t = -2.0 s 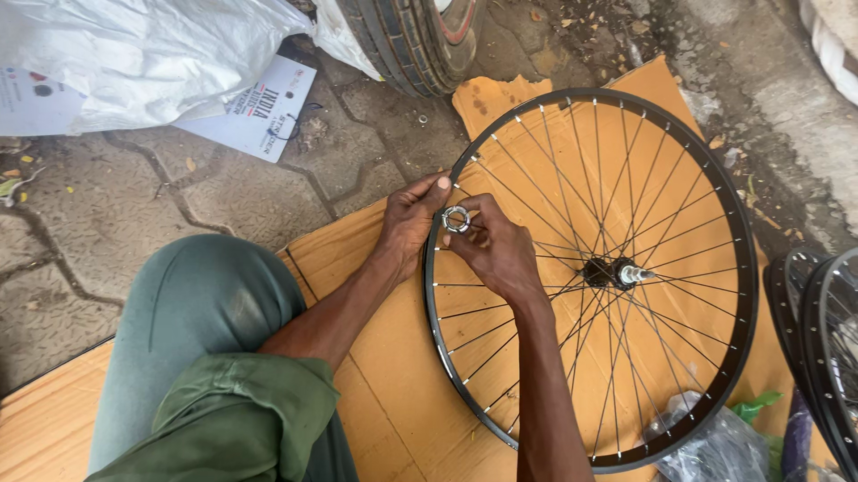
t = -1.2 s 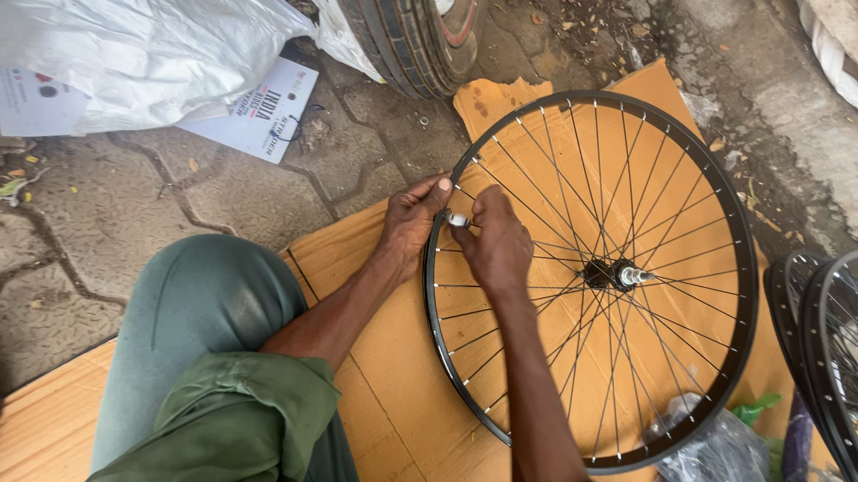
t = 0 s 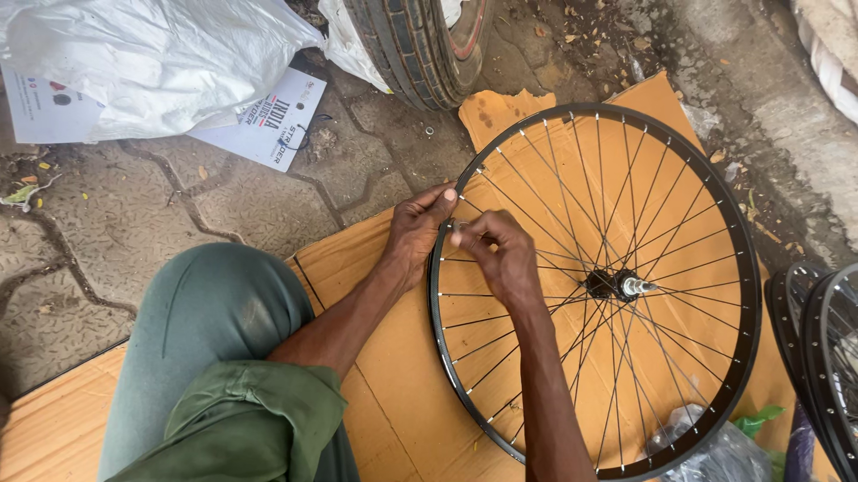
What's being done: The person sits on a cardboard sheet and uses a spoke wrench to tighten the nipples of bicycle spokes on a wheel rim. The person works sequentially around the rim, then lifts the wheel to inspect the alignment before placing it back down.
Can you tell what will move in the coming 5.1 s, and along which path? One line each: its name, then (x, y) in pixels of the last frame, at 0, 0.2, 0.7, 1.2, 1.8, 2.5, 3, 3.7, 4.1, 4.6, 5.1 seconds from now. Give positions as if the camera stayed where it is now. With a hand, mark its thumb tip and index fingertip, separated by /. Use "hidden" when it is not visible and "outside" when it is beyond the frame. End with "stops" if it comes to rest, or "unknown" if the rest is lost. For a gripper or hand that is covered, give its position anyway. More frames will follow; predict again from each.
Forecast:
round silver spoke wrench: (454, 228) (459, 221) (486, 219) (468, 215) (465, 212) (466, 215) (467, 214) (464, 212) (474, 215) (467, 214) (463, 212)
left hand: (453, 192)/(461, 186) (456, 189)/(463, 180) (457, 193)/(459, 196) (456, 190)/(448, 206) stops
right hand: (447, 234)/(461, 240) (456, 235)/(469, 233) (479, 234)/(489, 205) (466, 230)/(479, 226) (453, 218)/(459, 208) (451, 232)/(466, 219) (449, 235)/(465, 216) (461, 214)/(474, 224) (461, 227)/(479, 208) (458, 226)/(485, 218) (460, 215)/(458, 213)

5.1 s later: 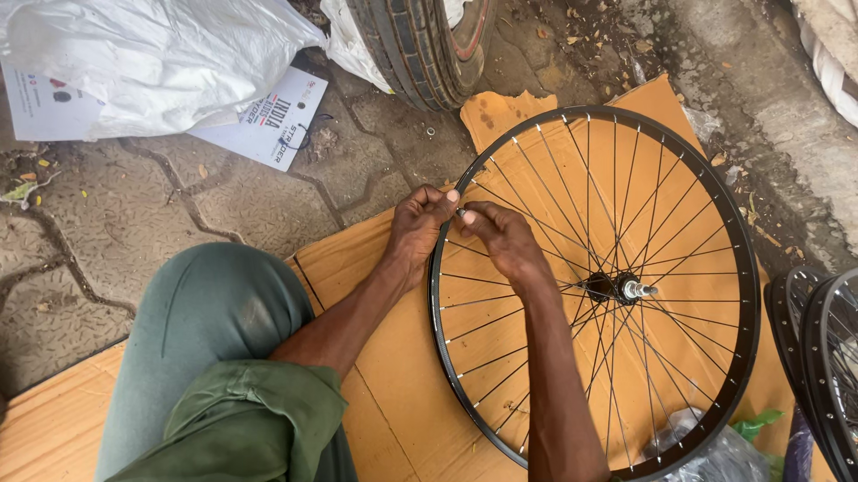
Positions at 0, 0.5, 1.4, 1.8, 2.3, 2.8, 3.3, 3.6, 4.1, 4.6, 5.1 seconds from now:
round silver spoke wrench: (464, 213) (461, 215) (457, 245) stops
right hand: (461, 216)/(458, 214) (459, 219)/(469, 225) (464, 255)/(475, 240) (460, 256)/(470, 244) (453, 256)/(461, 241) (447, 268)/(464, 251) (446, 253)/(457, 247) (456, 253)/(468, 239) (454, 245)/(463, 239) (456, 243)/(471, 238) (451, 255)/(460, 248)

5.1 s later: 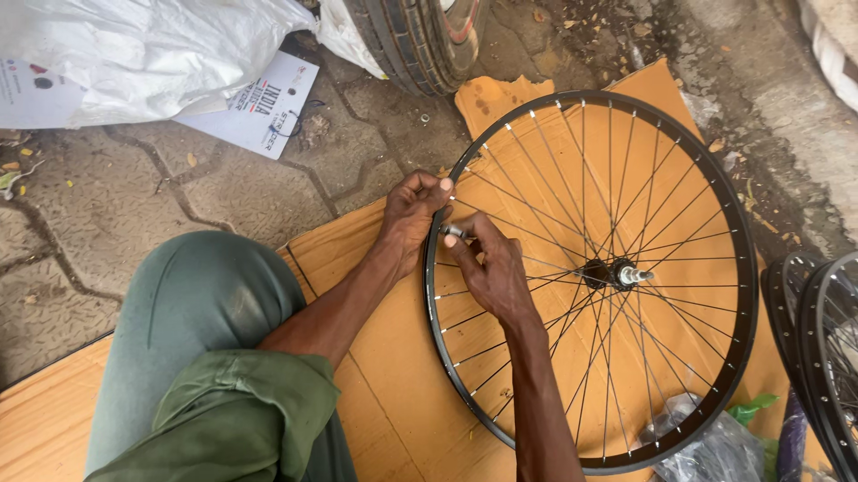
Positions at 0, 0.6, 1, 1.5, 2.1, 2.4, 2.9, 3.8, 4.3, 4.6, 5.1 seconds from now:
round silver spoke wrench: (454, 232) (491, 188) (475, 183) (471, 190) stops
left hand: (451, 181)/(444, 193) (454, 182)/(460, 176) (462, 186)/(465, 171) (450, 181)/(462, 175) stops
right hand: (447, 244)/(456, 236) (483, 202)/(498, 176) (461, 199)/(467, 171) (464, 206)/(477, 194) (454, 203)/(463, 199) (465, 208)/(477, 203) (449, 202)/(464, 193) (449, 206)/(464, 191) (449, 207)/(470, 194) (449, 204)/(468, 198) (446, 199)/(470, 194)

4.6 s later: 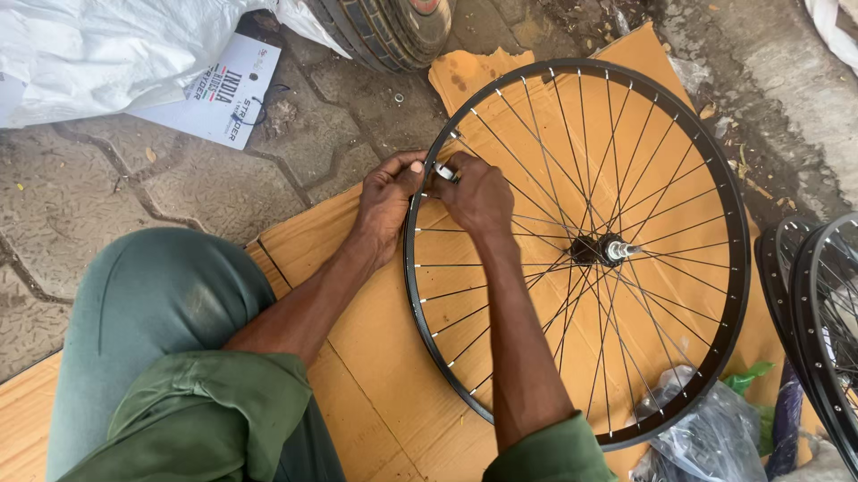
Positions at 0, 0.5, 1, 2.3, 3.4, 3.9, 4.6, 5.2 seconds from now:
round silver spoke wrench: (445, 171) (447, 173) (450, 171) (444, 169) (441, 197) stops
right hand: (432, 187)/(452, 180) (429, 182)/(453, 176) (440, 187)/(453, 176) (434, 179)/(449, 154) (427, 215)/(442, 195) (427, 221)/(445, 198) (426, 214)/(443, 211) (433, 193)/(440, 197)

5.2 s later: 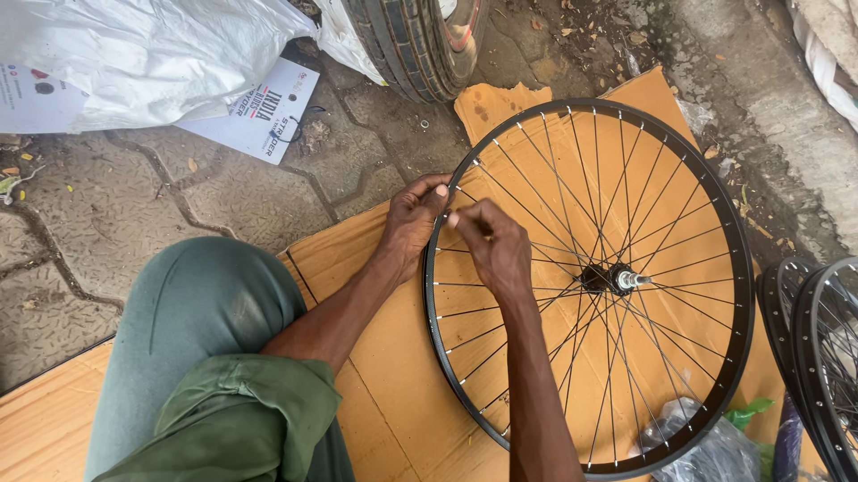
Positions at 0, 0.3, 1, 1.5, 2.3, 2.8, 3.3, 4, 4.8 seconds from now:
round silver spoke wrench: (453, 217) (453, 221) (451, 219) (453, 249) (454, 251) (447, 247) (471, 184) (474, 218) (466, 209)
left hand: (452, 182)/(461, 177) (451, 184)/(459, 177) (451, 182)/(460, 177) (455, 179)/(464, 173) (454, 179)/(463, 170) (450, 181)/(459, 172) (461, 184)/(465, 172) (456, 180)/(442, 197) (458, 176)/(448, 197)
right hand: (451, 215)/(457, 220) (456, 234)/(462, 232) (456, 238)/(460, 231) (456, 238)/(457, 242) (449, 255)/(463, 252) (450, 253)/(467, 237) (471, 183)/(486, 199) (468, 223)/(478, 206) (450, 218)/(456, 210)

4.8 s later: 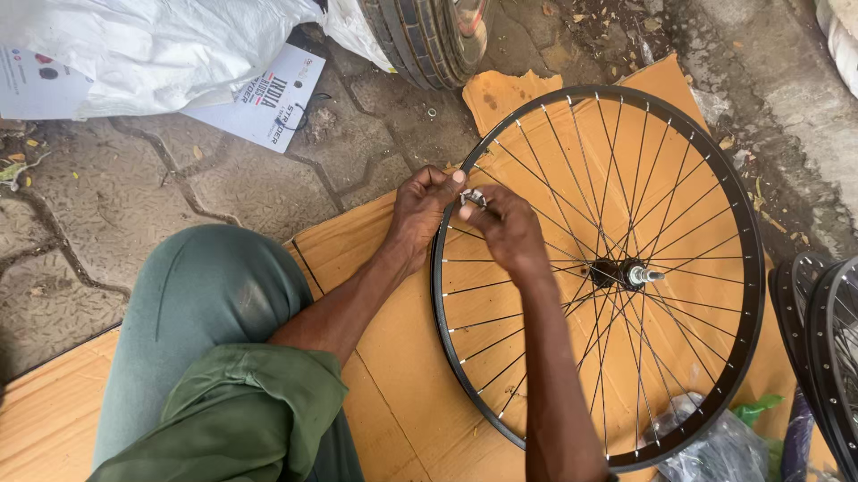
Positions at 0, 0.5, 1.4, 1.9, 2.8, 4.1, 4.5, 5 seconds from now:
round silver spoke wrench: (473, 199) (505, 160) (471, 196) (459, 224) (498, 178) (499, 208) (458, 232) (475, 200)
left hand: (465, 166)/(456, 187) (463, 176)/(466, 170) (463, 173)/(457, 178) (463, 169)/(455, 181) (467, 172)/(467, 173) (464, 169)/(453, 189) (459, 169)/(447, 189) (468, 178)/(470, 164)
right hand: (456, 208)/(463, 200) (500, 156)/(518, 162) (462, 205)/(477, 204) (465, 211)/(475, 227) (497, 183)/(504, 180) (487, 213)/(508, 198) (466, 219)/(469, 233) (468, 203)/(482, 194)

